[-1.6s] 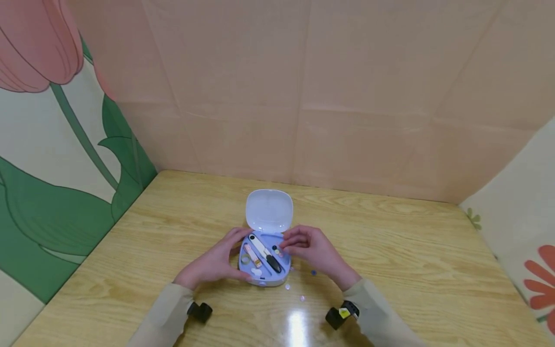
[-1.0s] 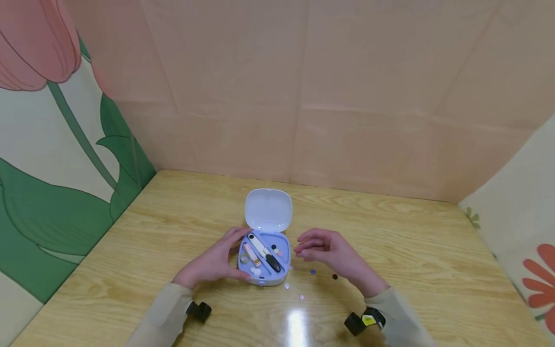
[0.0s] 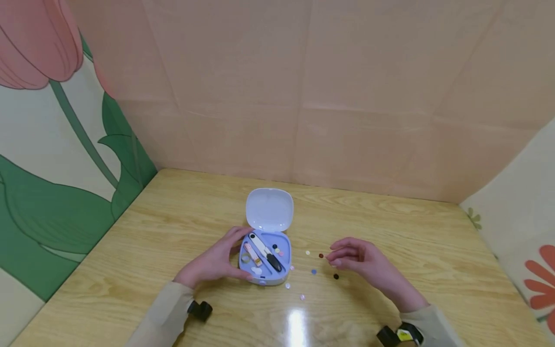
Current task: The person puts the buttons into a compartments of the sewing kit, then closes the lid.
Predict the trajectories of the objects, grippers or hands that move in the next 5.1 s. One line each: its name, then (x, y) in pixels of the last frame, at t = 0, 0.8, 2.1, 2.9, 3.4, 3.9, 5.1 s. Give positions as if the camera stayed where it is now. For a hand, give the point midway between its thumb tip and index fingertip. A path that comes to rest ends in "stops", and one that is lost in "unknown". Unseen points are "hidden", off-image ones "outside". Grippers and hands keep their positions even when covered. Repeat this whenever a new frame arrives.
right hand: (344, 256) (349, 265) (348, 270) (346, 272) stops

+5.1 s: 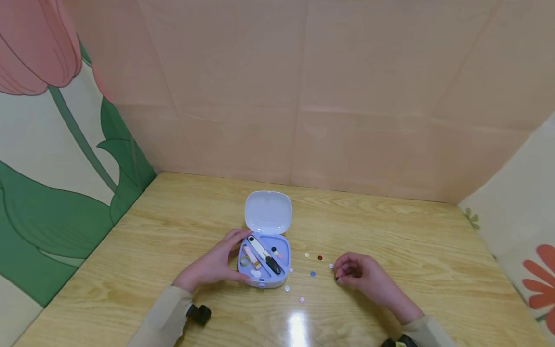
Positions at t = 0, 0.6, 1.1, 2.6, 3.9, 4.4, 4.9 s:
black button: (336, 280) (339, 277) (336, 275) (302, 256) (283, 247) (281, 248) (280, 251)
right hand: (347, 276) (348, 275) (347, 270) (314, 250) (297, 241) stops

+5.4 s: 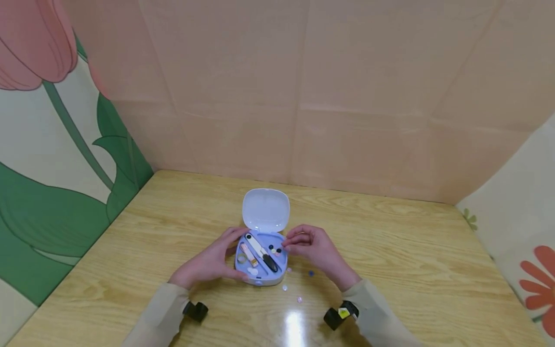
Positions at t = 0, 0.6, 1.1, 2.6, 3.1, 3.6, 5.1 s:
right hand: (296, 243) (315, 240) (332, 243) (343, 258) stops

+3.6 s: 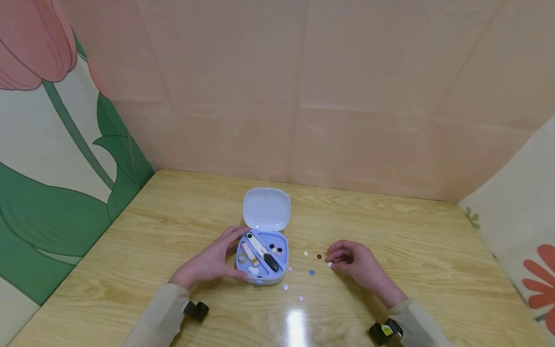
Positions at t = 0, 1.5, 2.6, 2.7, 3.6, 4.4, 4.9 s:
pale blue-white button: (330, 264) (331, 265) (332, 261) (331, 260) (320, 254) (301, 251) (289, 250)
right hand: (340, 260) (343, 261) (344, 257) (343, 256) (332, 250) (312, 244) (301, 245)

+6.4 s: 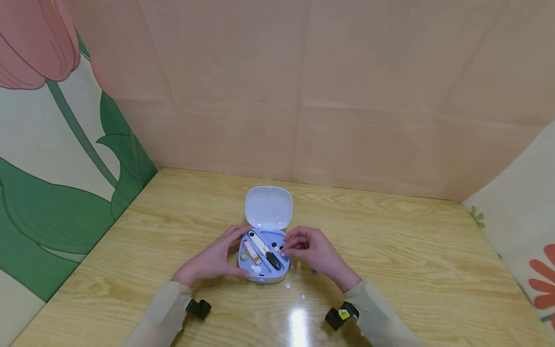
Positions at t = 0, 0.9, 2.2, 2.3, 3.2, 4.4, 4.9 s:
right hand: (295, 247) (301, 246) (335, 243) (336, 244) (333, 250) stops

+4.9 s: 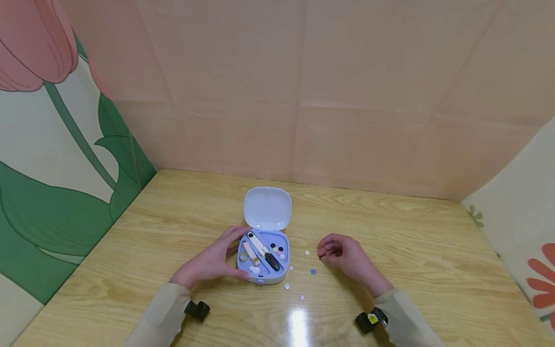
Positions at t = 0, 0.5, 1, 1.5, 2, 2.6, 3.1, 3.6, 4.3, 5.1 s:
dark red button: (321, 257) (321, 258) (322, 259) (323, 258) (325, 256) (323, 252) (312, 250) (300, 248) (288, 248) (282, 247)
right hand: (331, 254) (331, 256) (331, 257) (333, 256) (336, 253) (333, 250) (325, 246) (312, 244) (299, 244) (296, 242)

